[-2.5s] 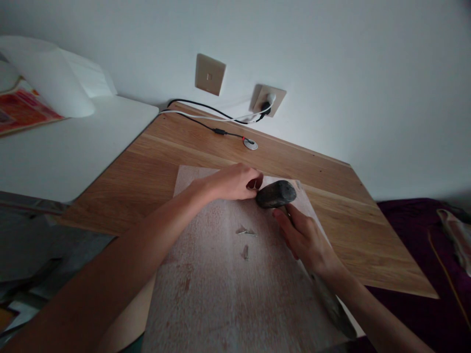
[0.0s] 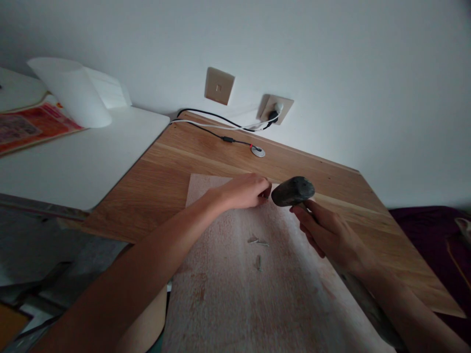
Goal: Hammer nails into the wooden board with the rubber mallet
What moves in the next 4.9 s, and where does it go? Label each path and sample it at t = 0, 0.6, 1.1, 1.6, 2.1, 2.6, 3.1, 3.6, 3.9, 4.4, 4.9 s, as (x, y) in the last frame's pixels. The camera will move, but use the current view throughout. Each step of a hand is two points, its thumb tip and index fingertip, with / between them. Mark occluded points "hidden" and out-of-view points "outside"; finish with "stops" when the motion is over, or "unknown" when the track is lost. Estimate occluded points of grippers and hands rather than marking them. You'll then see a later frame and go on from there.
dark rubber mallet: (307, 211) (302, 209) (312, 210) (306, 213) (302, 209) (306, 212) (304, 212) (298, 212) (307, 216) (310, 225) (311, 226)
left hand: (261, 197)/(262, 201) (260, 200)/(263, 199) (259, 199)/(263, 201) (259, 199)/(262, 202) (257, 199)/(261, 202) (258, 199)/(261, 202) (258, 199)/(260, 202) (257, 198)/(261, 202) (258, 199)/(260, 202) (260, 198)/(261, 200) (261, 249)/(261, 240)
right hand: (293, 206)/(293, 217) (288, 207)/(290, 215) (297, 204)/(297, 216) (292, 210)/(289, 217) (290, 205)/(289, 214) (293, 209)/(292, 217) (289, 210)/(289, 217) (288, 209)/(288, 215) (293, 213)/(294, 220) (300, 222)/(295, 225) (298, 221)/(297, 229)

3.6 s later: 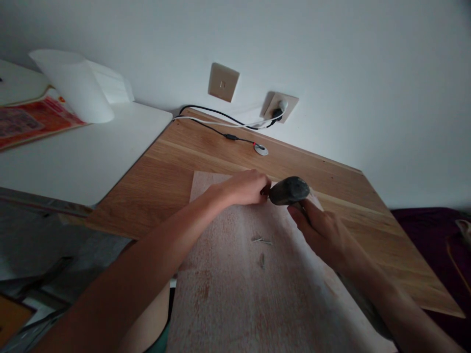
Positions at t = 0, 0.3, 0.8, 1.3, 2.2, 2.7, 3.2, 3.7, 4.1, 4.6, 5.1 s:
dark rubber mallet: (302, 211) (311, 215) (313, 224) (314, 225) (318, 224) (337, 235) (338, 235) (336, 234) (321, 213) (343, 223) (333, 223)
small metal nail: (266, 241) (266, 241) (266, 241) (267, 240) (282, 202) (284, 193) (284, 196) (281, 197) stops
left hand: (260, 196)/(264, 200) (261, 197)/(263, 200) (264, 197)/(264, 199) (265, 247)/(264, 238) (278, 203)/(283, 211) (278, 195)/(280, 200) (279, 196)/(283, 201) (278, 197)/(290, 192) (276, 196)/(293, 185) (275, 195)/(292, 185) (274, 195)/(293, 178)
right hand: (292, 208)/(292, 214) (298, 212)/(298, 219) (303, 221)/(298, 223) (302, 220)/(300, 228) (307, 218)/(306, 233) (327, 229)/(319, 236) (326, 229)/(320, 237) (325, 228)/(321, 238) (312, 208)/(309, 217) (324, 214)/(320, 226) (318, 215)/(311, 226)

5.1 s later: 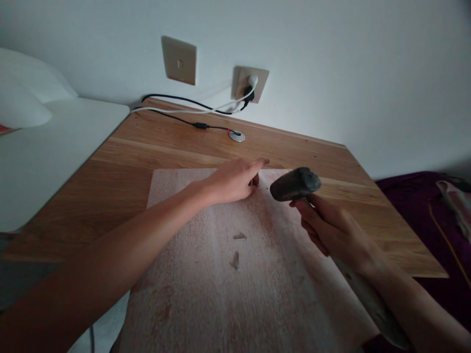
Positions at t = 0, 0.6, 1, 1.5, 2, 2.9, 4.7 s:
dark rubber mallet: (312, 208) (302, 198) (314, 203) (304, 209) (294, 197) (295, 198) (304, 200)
left hand: (251, 185)/(269, 164) (250, 185)/(268, 150) (252, 185)/(269, 151) (251, 186)/(264, 147) (247, 171)/(254, 163) (246, 172)/(253, 169) (244, 173)/(253, 171)
right hand: (294, 201)/(291, 213) (286, 195)/(287, 204) (294, 197)/(294, 210) (289, 205)/(290, 217) (284, 190)/(287, 204) (279, 192)/(285, 205) (286, 191)/(284, 203)

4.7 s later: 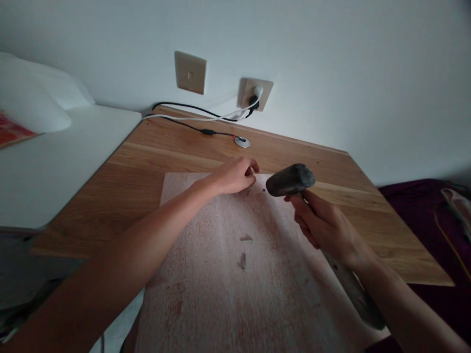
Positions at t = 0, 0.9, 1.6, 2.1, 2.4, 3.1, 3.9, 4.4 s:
dark rubber mallet: (306, 204) (309, 206) (308, 218) (309, 219) (307, 219) (309, 220) (323, 225) (332, 229)
small metal nail: (246, 238) (246, 238) (246, 238) (246, 238) hidden hidden (274, 187) (275, 188)
left hand: (248, 177)/(257, 175) (248, 178)/(257, 175) (254, 173)/(263, 170) (251, 242)/(254, 237) (244, 240)/(253, 239) (238, 239)/(256, 238) (270, 186)/(275, 190) (272, 189)/(273, 190)
right hand: (289, 195)/(287, 207) (291, 196)/(286, 208) (295, 214)/(291, 224) (296, 215)/(289, 225) (295, 216)/(289, 224) (297, 215)/(293, 226) unknown

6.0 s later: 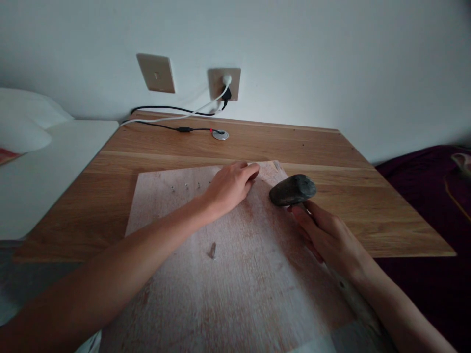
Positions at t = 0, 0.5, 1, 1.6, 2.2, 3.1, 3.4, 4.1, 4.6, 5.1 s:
dark rubber mallet: (306, 211) (306, 211) (296, 198) (295, 202) (289, 190) (289, 188) (295, 202) (302, 195) (310, 217) (309, 218)
left hand: (248, 179)/(254, 183) (247, 180)/(254, 174) (245, 180)/(253, 167) (246, 180)/(253, 168) (243, 180)/(250, 156) (245, 180)/(249, 154) (242, 180)/(251, 164) (245, 162)/(252, 154) (252, 163)/(260, 163) (214, 236)/(221, 249)
right hand: (292, 205)/(290, 218) (292, 206)/(289, 217) (281, 192)/(283, 205) (281, 197)/(284, 210) (272, 186)/(276, 198) (270, 183)/(277, 196) (280, 196)/(284, 209) (282, 190)/(287, 204) (293, 213)/(291, 222) (295, 214)/(292, 222)

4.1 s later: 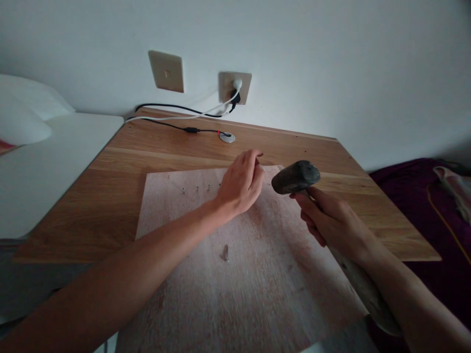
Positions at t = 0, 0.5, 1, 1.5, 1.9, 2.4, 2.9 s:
dark rubber mallet: (312, 200) (317, 221) stops
small metal nail: (225, 253) (225, 253) (225, 253) (225, 253) (233, 259) (248, 257) (264, 254)
left hand: (257, 166)/(264, 158) (265, 168)/(272, 168) (229, 238)/(238, 251) (222, 251)/(228, 258) (224, 251)/(227, 259) (233, 260)/(239, 266) (257, 257)/(263, 263)
right hand: (293, 195)/(295, 208) (303, 217)/(297, 226) stops

